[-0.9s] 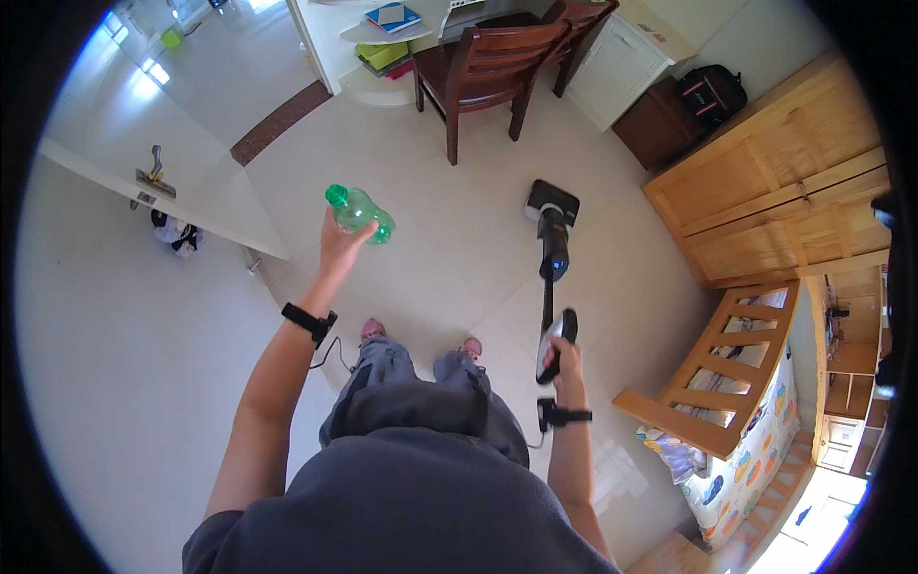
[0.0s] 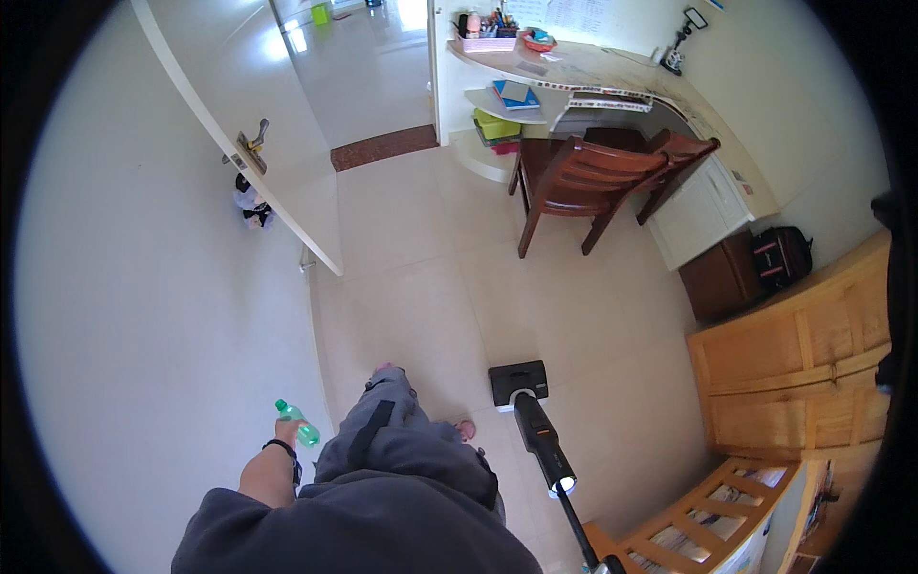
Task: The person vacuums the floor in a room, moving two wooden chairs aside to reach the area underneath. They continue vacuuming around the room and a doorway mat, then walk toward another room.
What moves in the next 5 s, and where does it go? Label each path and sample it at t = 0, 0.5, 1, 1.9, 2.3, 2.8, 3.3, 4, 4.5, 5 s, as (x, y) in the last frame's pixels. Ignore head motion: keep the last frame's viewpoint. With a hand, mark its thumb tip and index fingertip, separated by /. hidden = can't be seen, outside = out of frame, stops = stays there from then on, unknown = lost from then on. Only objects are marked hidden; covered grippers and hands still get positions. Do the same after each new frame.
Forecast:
green plastic bottle: (298, 423) (318, 369) (356, 268) (344, 277) (324, 123) (317, 77) (315, 51) (305, 33) (331, 15) hidden
black upright vacuum cleaner: (545, 448) (522, 337) (443, 190) (388, 74) (383, 58) (382, 33) (374, 17) (373, 2) hidden hidden
left hand: (301, 420)/(294, 416) (324, 368)/(307, 364) (364, 271)/(347, 267) (350, 270)/(340, 282) (329, 123)/(321, 124) (321, 76)/(313, 78) (319, 50)/(313, 51) (308, 31)/(305, 35) (332, 15)/(329, 16) outside
right hand: (619, 571)/outside (641, 454)/(641, 457) (534, 246)/(541, 258) (419, 84)/(415, 92) (408, 66)/(404, 73) (400, 39)/(400, 44) outside outside outside outside

